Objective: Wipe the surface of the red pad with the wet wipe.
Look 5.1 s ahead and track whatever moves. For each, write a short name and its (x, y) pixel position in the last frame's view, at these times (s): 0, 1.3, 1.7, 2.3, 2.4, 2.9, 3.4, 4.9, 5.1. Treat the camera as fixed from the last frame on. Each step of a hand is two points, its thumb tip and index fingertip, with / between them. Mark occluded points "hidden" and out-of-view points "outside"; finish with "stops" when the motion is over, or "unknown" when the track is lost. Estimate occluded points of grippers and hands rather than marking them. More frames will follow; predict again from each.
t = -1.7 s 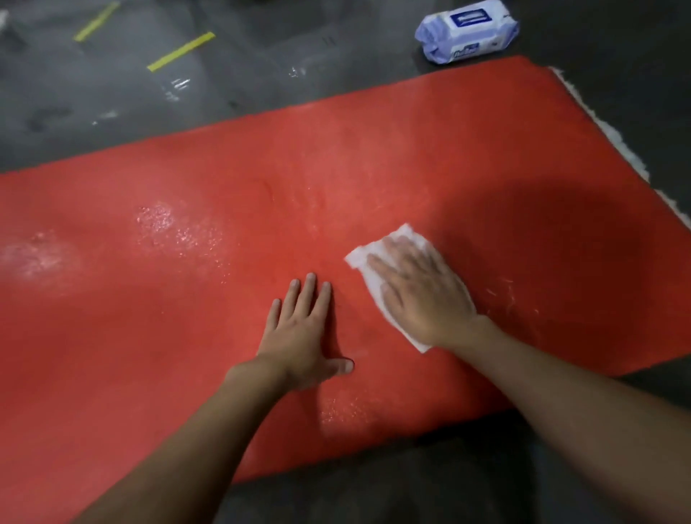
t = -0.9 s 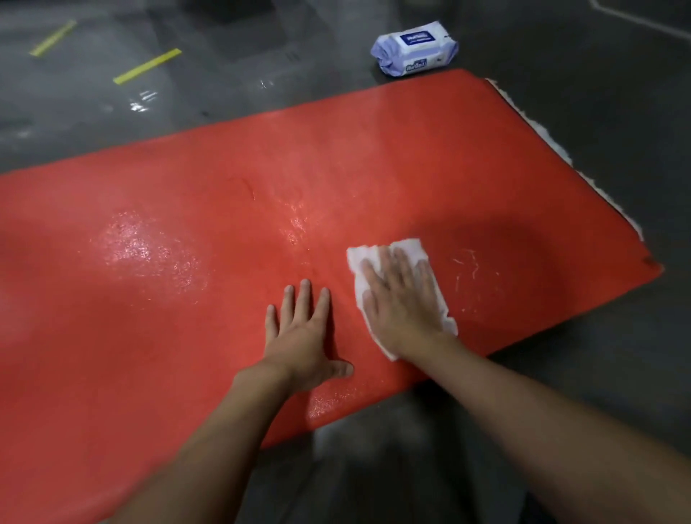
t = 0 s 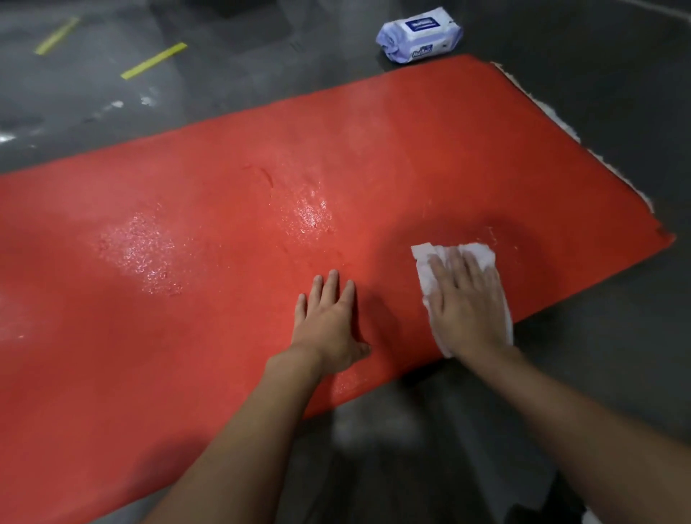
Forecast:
white wet wipe: (462, 294) (403, 307) (388, 302) (390, 289) (370, 307) (371, 272) (342, 282) (363, 237) (336, 249)
left hand: (370, 347)/(348, 272) (301, 334)/(291, 281) (305, 315)/(293, 279) (300, 310)/(281, 273) (298, 306)/(265, 264) (297, 317)/(260, 262) (297, 319)/(255, 239) (288, 287)/(245, 239) (287, 288)/(241, 232)
right hand: (438, 289)/(437, 258) (377, 302)/(377, 264) (353, 301)/(356, 264) (361, 285)/(362, 250) (335, 307)/(335, 271) (347, 273)/(340, 243) (310, 283)/(307, 255) (338, 232)/(334, 207) (315, 252)/(301, 234)

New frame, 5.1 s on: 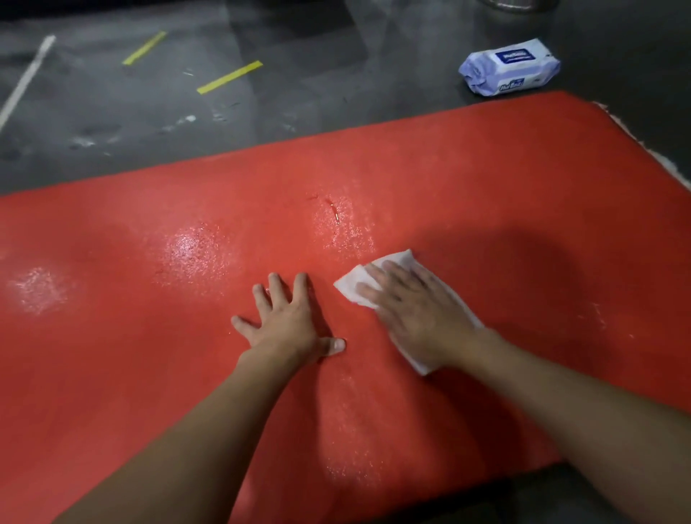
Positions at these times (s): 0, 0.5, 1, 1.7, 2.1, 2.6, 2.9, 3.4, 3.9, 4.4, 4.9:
white wet wipe: (406, 306) (405, 285) (414, 254) (396, 239) (377, 238) (384, 214) (384, 200) (374, 180) (354, 173) (360, 148) (323, 177)
left hand: (344, 343)/(301, 271) (345, 345)/(302, 267) (327, 325)/(301, 242) (315, 289)/(298, 216) (319, 290)/(301, 233) (314, 254)/(297, 203) (312, 254)/(296, 186) (310, 255)/(296, 186) (312, 254)/(297, 184) (313, 257)/(298, 186) (315, 253)/(280, 190)
right hand: (383, 307)/(366, 281) (369, 277)/(367, 245) (391, 246)/(383, 219) (363, 231)/(360, 207) (354, 239)/(343, 219) (356, 209)/(353, 185) (354, 194)/(353, 172) (356, 175)/(346, 160) (330, 167)/(325, 149) (339, 140)/(337, 127) (304, 182)/(291, 167)

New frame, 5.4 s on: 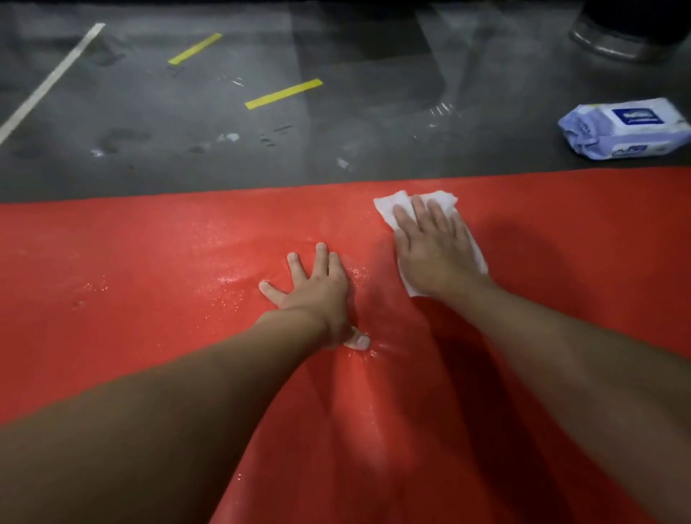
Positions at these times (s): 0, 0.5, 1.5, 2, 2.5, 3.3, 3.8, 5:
white wet wipe: (431, 240) (398, 295) (413, 356) (459, 385) (453, 441) outside outside outside
left hand: (370, 345)/(330, 251) (366, 368)/(332, 265) (355, 423)/(329, 332) outside/(324, 397) outside/(320, 428) outside/(336, 522) outside outside/(249, 506)
right hand: (404, 228)/(403, 202) (374, 304)/(358, 271) (390, 356)/(369, 313) (413, 367)/(419, 322) (421, 439)/(405, 379) outside/(405, 486) outside outside

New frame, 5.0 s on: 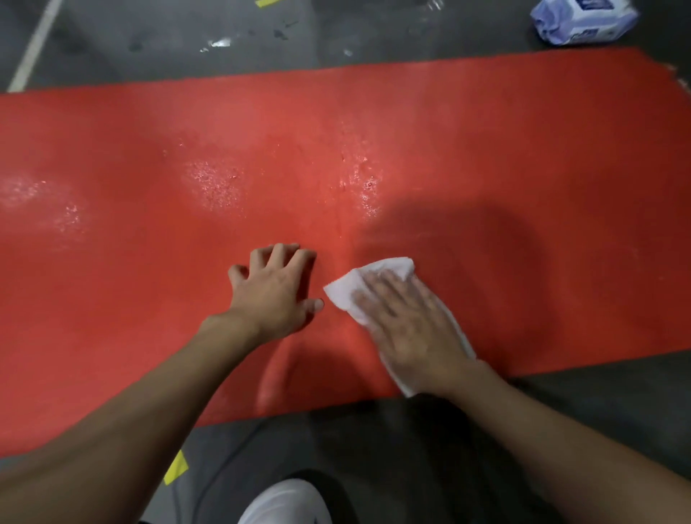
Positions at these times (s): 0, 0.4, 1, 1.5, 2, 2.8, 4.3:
white wet wipe: (397, 319) (424, 283) (408, 268) (389, 260) (407, 228) (380, 216) (392, 142)
left hand: (324, 300)/(313, 251) (323, 300)/(309, 247) (323, 299)/(309, 245) (325, 300)/(309, 236) (324, 264)/(301, 214) (322, 255)/(302, 208) (314, 204)/(303, 162)
right hand: (376, 322)/(363, 288) (398, 278)/(398, 247) (389, 264)/(381, 238) (355, 254)/(353, 223) (382, 222)/(377, 197) (350, 209)/(350, 185) (368, 132)/(368, 112)

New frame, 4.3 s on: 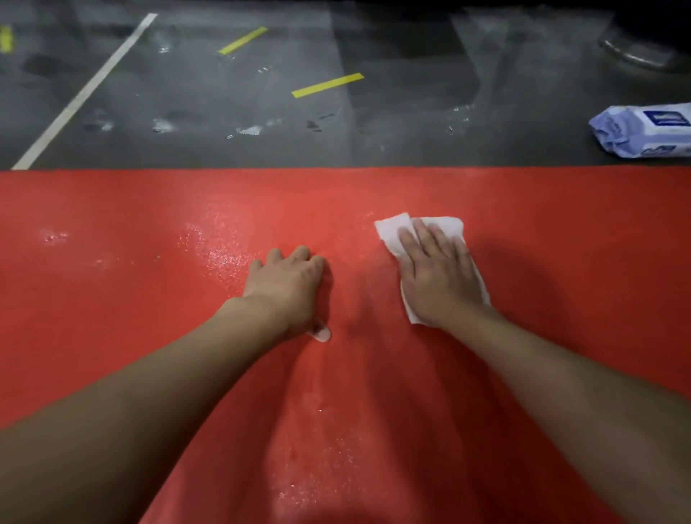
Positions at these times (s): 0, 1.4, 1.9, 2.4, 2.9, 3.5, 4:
white wet wipe: (434, 265) (383, 206) (381, 195) (356, 220) (350, 244) (355, 271) (370, 288)
left hand: (329, 344)/(321, 284) (336, 313)/(316, 246) (338, 305)/(308, 246) (315, 330)/(298, 236) (319, 323)/(289, 263) (311, 371)/(277, 274) (305, 415)/(268, 321)
right hand: (405, 252)/(406, 225) (359, 196)/(352, 177) (353, 184)/(356, 166) (329, 214)/(321, 195) (318, 232)/(319, 208) (321, 262)/(325, 235) (343, 288)/(343, 256)

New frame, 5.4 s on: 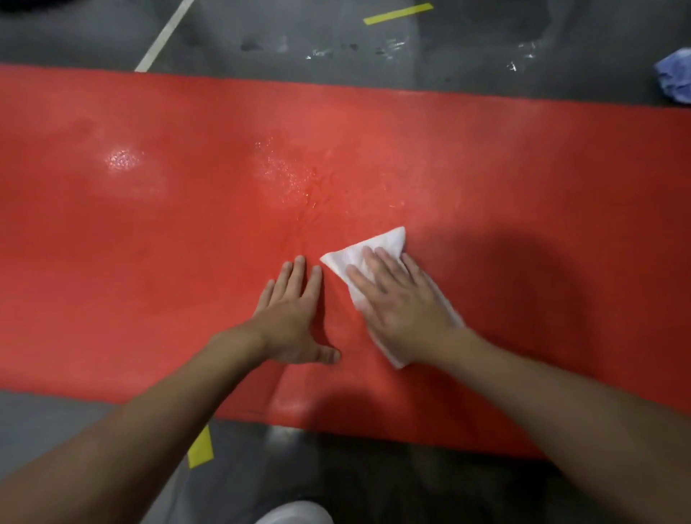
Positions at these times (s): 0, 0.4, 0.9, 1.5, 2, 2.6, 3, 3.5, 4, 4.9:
white wet wipe: (389, 292) (411, 309) (371, 368) (333, 357) (349, 314) (370, 271) (358, 261) (364, 235) (356, 234) (359, 193)
left hand: (339, 355)/(317, 257) (326, 361)/(314, 275) (306, 369)/(305, 278) (252, 310)/(242, 273) (273, 292)/(258, 240) (269, 285)/(255, 236) (263, 289)/(263, 220) (258, 294)/(267, 223) (259, 291)/(272, 203) (276, 256)/(272, 177)
right hand: (365, 301)/(357, 269) (384, 310)/(383, 274) (339, 380)/(337, 334) (293, 370)/(299, 322) (318, 306)/(337, 269) (346, 262)/(364, 231) (325, 257)/(343, 224) (343, 236)/(345, 211) (322, 231)/(327, 199) (330, 184)/(335, 156)

